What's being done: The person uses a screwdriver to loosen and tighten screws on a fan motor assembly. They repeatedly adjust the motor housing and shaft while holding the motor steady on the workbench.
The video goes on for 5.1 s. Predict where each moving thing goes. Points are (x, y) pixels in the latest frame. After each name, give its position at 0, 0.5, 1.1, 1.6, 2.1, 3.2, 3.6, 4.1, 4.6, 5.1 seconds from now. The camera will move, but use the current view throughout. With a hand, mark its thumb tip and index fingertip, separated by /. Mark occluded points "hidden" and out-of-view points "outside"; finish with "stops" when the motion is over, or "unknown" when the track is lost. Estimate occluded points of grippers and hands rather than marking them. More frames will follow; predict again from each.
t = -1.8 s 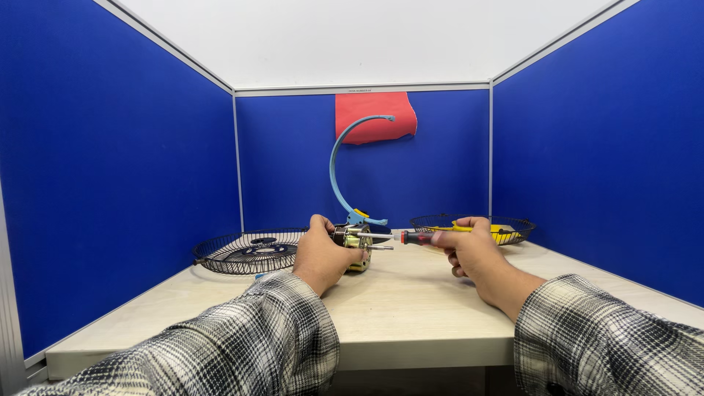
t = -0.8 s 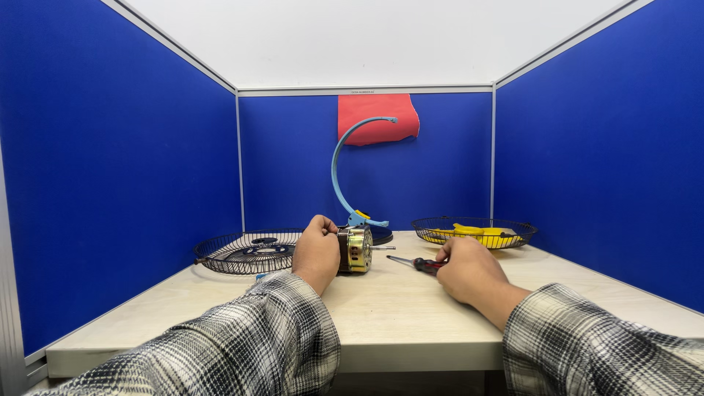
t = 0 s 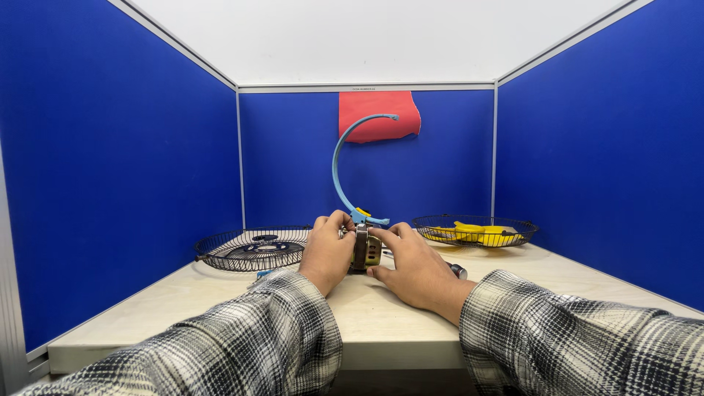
left hand: (352, 232)/(351, 230) (352, 233)/(351, 233) (371, 228)/(368, 223) (375, 230)/(374, 225) (368, 232)/(372, 232) (375, 235)/(374, 237) (380, 234)/(370, 240) (377, 239)/(377, 242) (378, 241)/(378, 240) (379, 238)/(372, 238)
right hand: (369, 273)/(372, 230) (380, 243)/(384, 237) (390, 231)/(395, 234) (390, 235)/(396, 240) (380, 248)/(386, 251) (380, 246)/(382, 249) (380, 247)/(387, 252) (381, 250)/(386, 252) (381, 249)/(388, 251) (381, 243)/(387, 249)

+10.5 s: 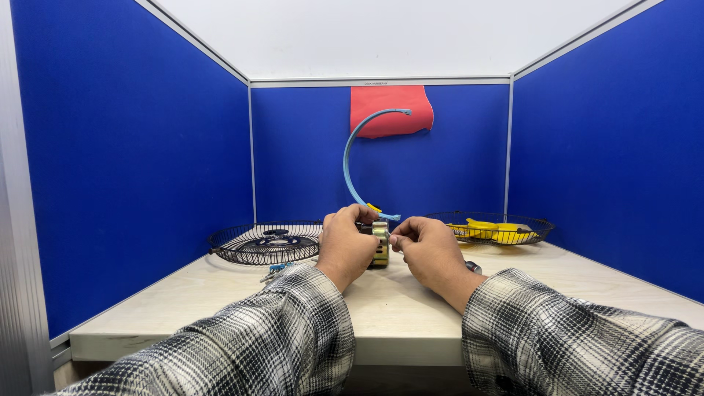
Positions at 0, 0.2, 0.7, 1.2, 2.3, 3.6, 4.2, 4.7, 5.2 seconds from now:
red and black screwdriver: (472, 266) (472, 266) (472, 266) (472, 266) (472, 266) (429, 251) (426, 251) stops
left hand: (377, 237)/(374, 219) (389, 236)/(374, 222) (385, 231)/(375, 225) (389, 236)/(382, 236) (368, 260)/(345, 209) (369, 242)/(357, 216) (368, 237)/(361, 220) (378, 238)/(358, 222) (377, 239)/(359, 219)
right hand: (393, 237)/(393, 242) (392, 238)/(393, 243) (392, 237)/(392, 243) (387, 237)/(392, 244) (409, 246)/(411, 234) (435, 242)/(419, 265) (432, 240)/(417, 267) (432, 238)/(418, 263) (424, 247)/(413, 267)

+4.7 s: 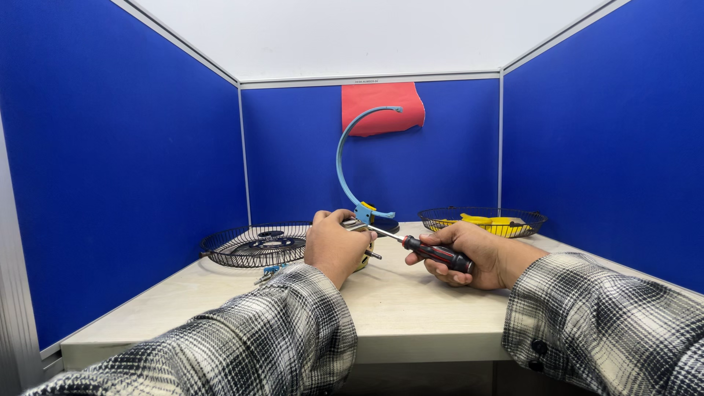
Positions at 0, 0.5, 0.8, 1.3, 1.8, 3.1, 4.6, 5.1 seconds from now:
red and black screwdriver: (419, 246) (415, 249) (417, 249) (415, 253) (413, 250) (415, 243) (417, 231) (416, 230)
right hand: (426, 234)/(413, 260) (417, 243)/(407, 263) (419, 241)/(417, 262) (411, 239)/(414, 265) (404, 245)/(417, 268) (421, 250)/(427, 236) (439, 218)/(453, 239) (432, 232)/(443, 233)

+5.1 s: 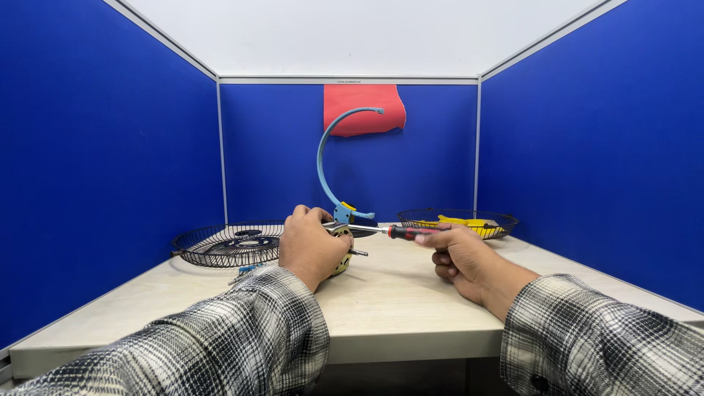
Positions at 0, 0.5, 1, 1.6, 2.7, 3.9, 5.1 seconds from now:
right hand: (414, 234)/(426, 235) (432, 207)/(436, 239) (440, 207)/(435, 237) (413, 229)/(429, 234) (421, 234)/(435, 232) (429, 211)/(434, 241) (417, 237)/(431, 236)

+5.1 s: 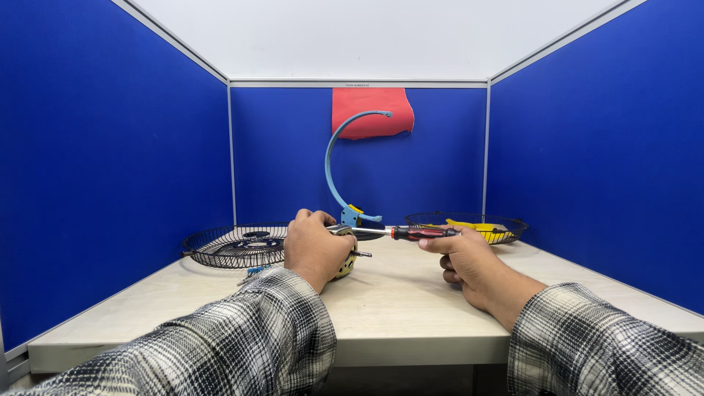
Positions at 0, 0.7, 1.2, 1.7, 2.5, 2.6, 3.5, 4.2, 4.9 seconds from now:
red and black screwdriver: (404, 232) (404, 235) (400, 253) (421, 253) (454, 273) stops
brass-colored fan motor: (344, 251) (344, 252) (344, 252) (351, 252) (363, 258) (364, 258) (363, 258) stops
left hand: (353, 240)/(334, 228) (352, 239)/(332, 228) (356, 240)/(335, 226) (366, 244)/(351, 225) (378, 246)/(361, 231) (380, 245)/(364, 230) (379, 246)/(362, 229) (378, 245)/(364, 229) (380, 241)/(365, 236)
right hand: (424, 242)/(438, 241) (421, 234)/(441, 231) (404, 265)/(405, 261) (423, 267)/(433, 263) (380, 245)/(377, 236) (381, 242)/(377, 230) (381, 243)/(378, 232) (380, 243)/(376, 233) (379, 239)/(372, 235)

